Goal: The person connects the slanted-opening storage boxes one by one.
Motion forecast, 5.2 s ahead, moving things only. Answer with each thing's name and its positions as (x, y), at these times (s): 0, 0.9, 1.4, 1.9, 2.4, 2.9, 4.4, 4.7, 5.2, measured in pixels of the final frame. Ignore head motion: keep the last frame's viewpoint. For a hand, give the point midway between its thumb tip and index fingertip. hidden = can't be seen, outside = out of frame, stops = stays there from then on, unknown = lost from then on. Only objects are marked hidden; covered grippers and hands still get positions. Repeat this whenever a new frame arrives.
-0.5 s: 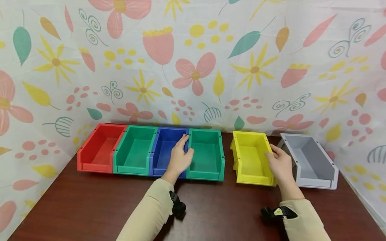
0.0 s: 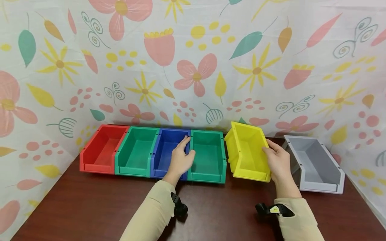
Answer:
right hand: (272, 142) (271, 140) (268, 138) (271, 137) (248, 139) (239, 140) (235, 139) stops

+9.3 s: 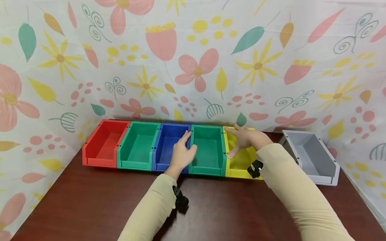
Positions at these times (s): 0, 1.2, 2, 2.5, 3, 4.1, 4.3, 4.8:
yellow storage box: (243, 153) (230, 152) (226, 152) stops
grey storage box: (309, 157) (309, 157) (307, 157) (292, 152) (272, 150) (267, 147) stops
connected row of red, green and blue boxes: (155, 147) (142, 147) (137, 147) stops
left hand: (199, 137) (186, 137) (212, 138) (215, 141) stops
right hand: (231, 141) (309, 147) (331, 155) (315, 152) (295, 149) (290, 146) stops

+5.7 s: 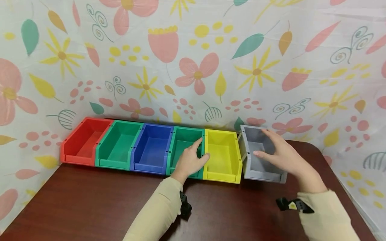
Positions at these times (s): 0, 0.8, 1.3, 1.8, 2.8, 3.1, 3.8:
right hand: (264, 141) (250, 144) (249, 145) (247, 146) stops

